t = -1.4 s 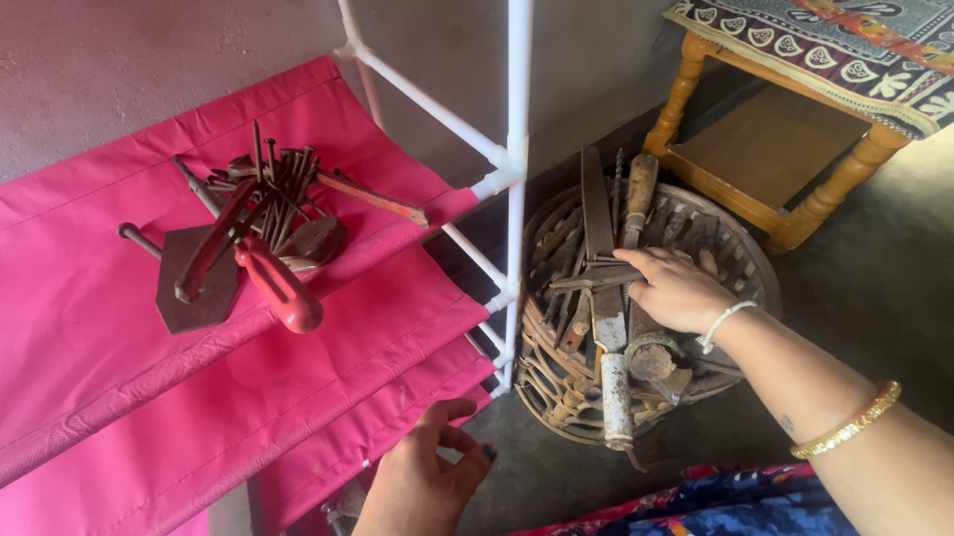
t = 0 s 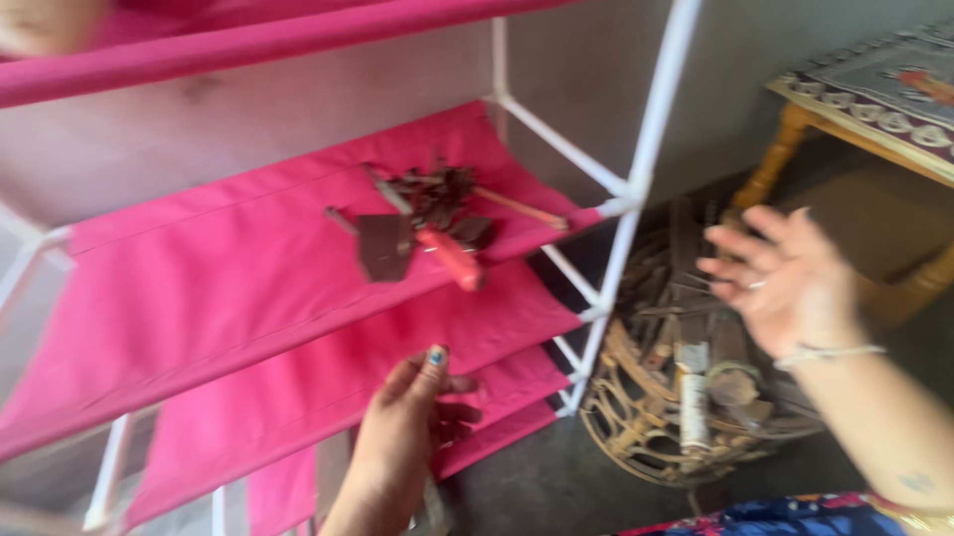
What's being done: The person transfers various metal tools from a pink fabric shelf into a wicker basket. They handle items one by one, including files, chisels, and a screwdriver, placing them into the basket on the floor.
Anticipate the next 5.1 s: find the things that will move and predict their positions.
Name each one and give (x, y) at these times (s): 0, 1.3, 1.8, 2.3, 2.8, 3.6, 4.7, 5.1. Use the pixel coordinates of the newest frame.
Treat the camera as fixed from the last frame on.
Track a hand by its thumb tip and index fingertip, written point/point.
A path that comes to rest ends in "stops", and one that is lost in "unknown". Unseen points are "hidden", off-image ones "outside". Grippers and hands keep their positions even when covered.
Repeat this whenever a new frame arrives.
grey rectangular sharpening stone: (332, 469) (337, 454) (555, 431) (740, 320) hidden hidden (772, 339) (772, 339)
long blue-grey metal bar clamp: hidden (420, 494) (420, 494) (420, 494) (420, 494) (420, 494) (420, 494) (422, 459)
left hand: (435, 355)/(449, 356) (372, 462)/(312, 461) (509, 432)/(501, 433) (725, 345)/(683, 307) (783, 371)/(762, 353) (505, 400)/(469, 359) (485, 535)/(457, 525) (433, 512)/(424, 489)
right hand: (799, 213)/(748, 219) (555, 365)/(540, 360) (697, 290)/(685, 277) (855, 262)/(848, 251) (852, 254)/(838, 242) (726, 273)/(712, 269) (574, 381)/(565, 374) (574, 378)/(562, 365)

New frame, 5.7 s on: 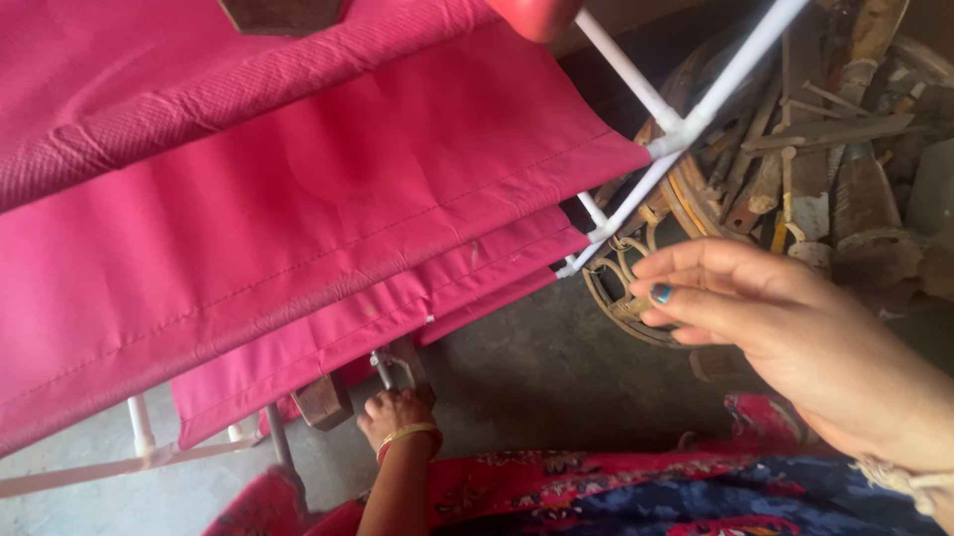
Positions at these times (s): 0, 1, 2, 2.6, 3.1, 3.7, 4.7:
long blue-grey metal bar clamp: (401, 368) (440, 389) hidden outside outside outside (949, 218)
left hand: (419, 407)/(407, 399) (458, 430)/(438, 402) unknown
right hand: (675, 294)/(649, 278) (669, 323)/(621, 298) (764, 439)/(661, 435) outside outside outside/(930, 197) outside

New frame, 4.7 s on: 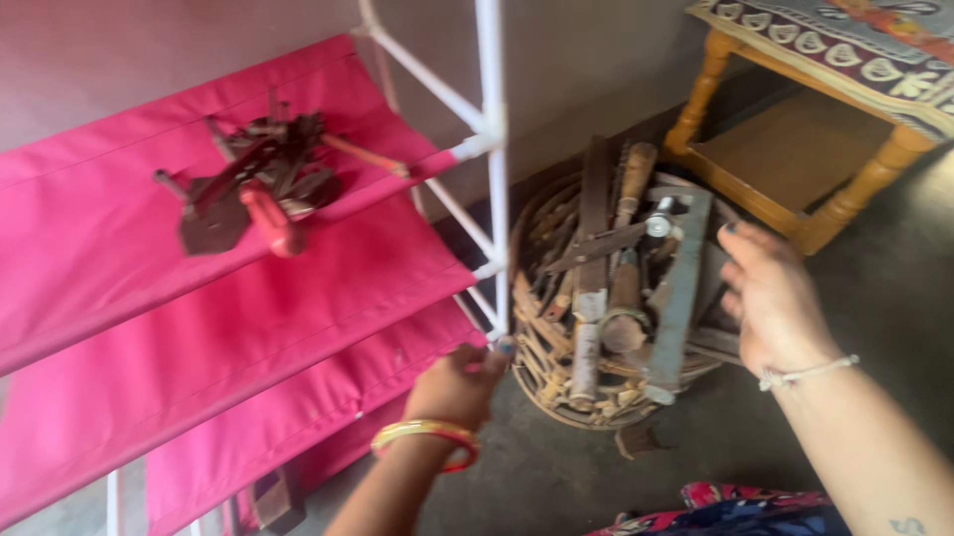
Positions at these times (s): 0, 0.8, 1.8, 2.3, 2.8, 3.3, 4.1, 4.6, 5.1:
long-handled metal hammer: hidden (240, 514) (247, 520) (218, 534) (298, 526) (432, 448) (565, 247) (523, 266) (516, 291)
left hand: (508, 350)/(489, 366) (314, 513)/(260, 516) (270, 526)/outside (248, 495)/(255, 522) (342, 445)/(354, 465) (454, 473)/(456, 499) (529, 314)/(522, 350) (495, 341)/(493, 359) (484, 353)/(482, 376)
right hand: (731, 234)/(731, 224) (408, 438)/(390, 373) (421, 427)/(414, 373) (431, 437)/(424, 381) (408, 472)/(426, 476) (454, 481)/(444, 494) (621, 316)/(627, 299) (604, 321)/(606, 300) (587, 318)/(584, 287)

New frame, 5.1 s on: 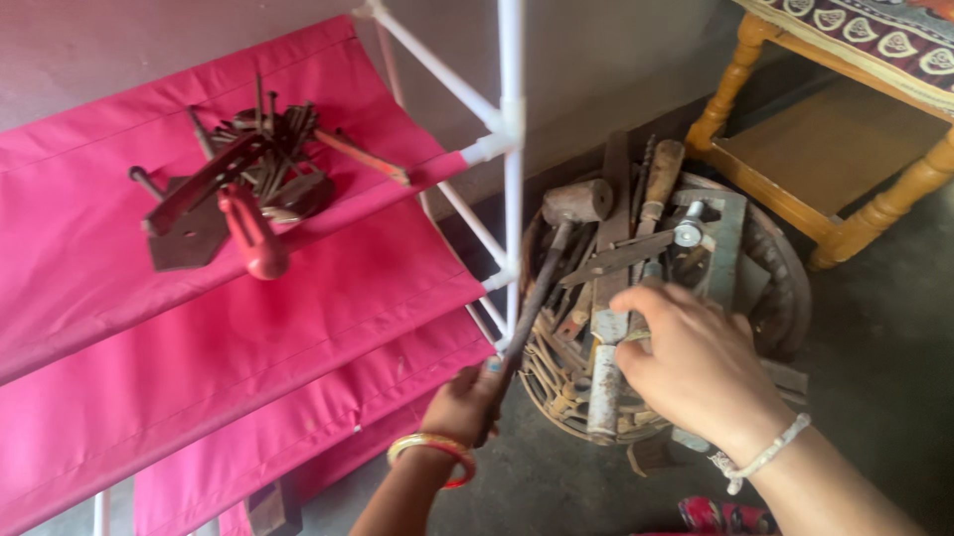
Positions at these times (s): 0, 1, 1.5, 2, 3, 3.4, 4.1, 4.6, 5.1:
wooden hand plane: (270, 509) (276, 483) (257, 487) (323, 497) (392, 479) (591, 445) (643, 249) (635, 232) (635, 232)
left hand: (495, 367)/(492, 390) (316, 477)/(254, 495) (300, 484)/(265, 508) (324, 499)/(328, 527) (307, 473)/(315, 484) (471, 481)/(473, 460) (619, 321)/(555, 259) (564, 398)/(526, 321) (219, 386)/(213, 356)
right hand: (618, 341)/(614, 303) (474, 421)/(448, 372) (469, 413)/(447, 365) (462, 413)/(446, 363) (691, 261)/(680, 248) (782, 213)/(740, 224) (735, 230)/(707, 228) (683, 257)/(662, 244) (640, 313)/(622, 297)

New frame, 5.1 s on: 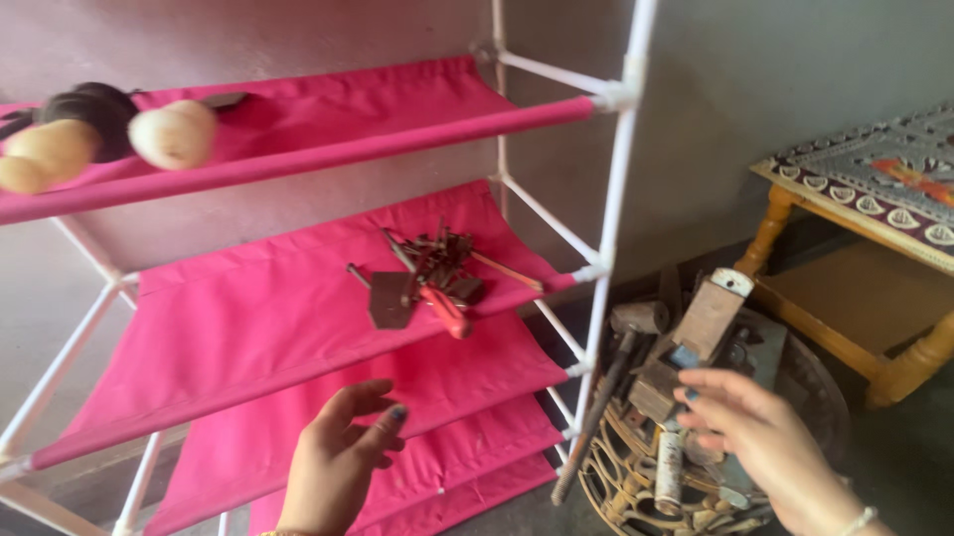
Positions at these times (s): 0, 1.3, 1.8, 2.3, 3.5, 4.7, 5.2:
pincers with rusty red handles: (470, 255) (471, 275) (477, 225) (446, 324) (806, 400) hidden hidden
left hand: (400, 408)/(389, 389) (401, 405)/(401, 402) (383, 405)/(384, 399) (364, 396)/(370, 400) (601, 447)/(604, 416) (425, 366)/(429, 354) (365, 376)/(369, 361)
right hand: (696, 393)/(681, 381) (466, 303)/(480, 301) (500, 255)/(507, 251) (548, 384)/(538, 347) (839, 395)/(821, 403) (552, 298)/(559, 294) (446, 323)/(454, 321)

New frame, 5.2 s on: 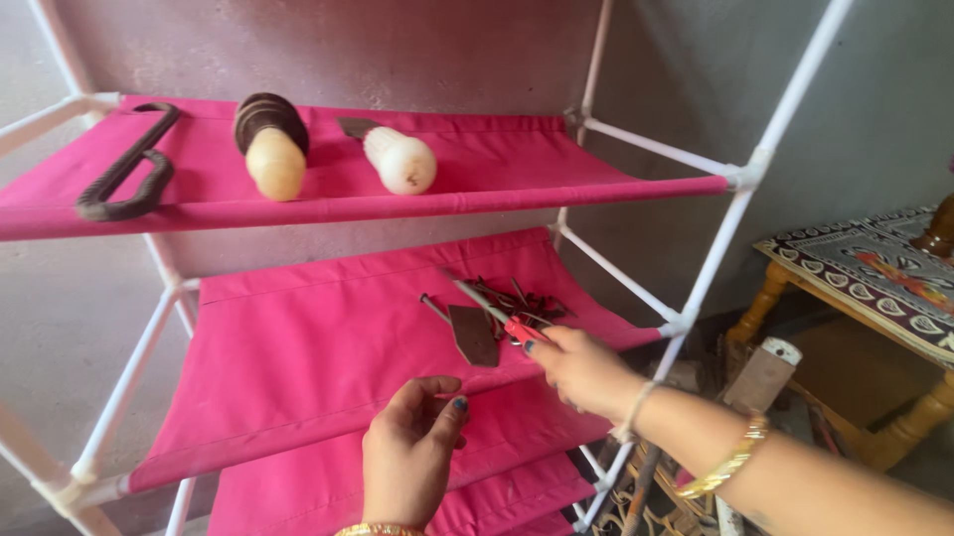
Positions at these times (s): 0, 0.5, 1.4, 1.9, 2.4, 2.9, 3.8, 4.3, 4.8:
red-handled screwdriver: (516, 328) (605, 359) (883, 454) (773, 416) (774, 443) (774, 443) (774, 443) (774, 443) hidden
thin rusty metal file: hidden hidden (532, 305) (532, 305) (532, 305) (532, 305) (532, 305) (541, 307) (644, 376)
left hand: (460, 399)/(456, 384) (450, 391)/(441, 367) (592, 441)/(578, 415) (604, 435)/(591, 410) (585, 423)/(576, 397) (498, 376)/(489, 348) (474, 379)/(462, 353) (485, 377)/(478, 349) (595, 405)/(564, 353)
right hand: (526, 349)/(525, 348) (666, 394)/(631, 399) (901, 494)/(876, 497) (756, 437)/(765, 425) (743, 430)/(750, 415) (718, 437)/(713, 409) (579, 310)/(553, 285) (586, 309)/(583, 308) (710, 412)/(698, 401)

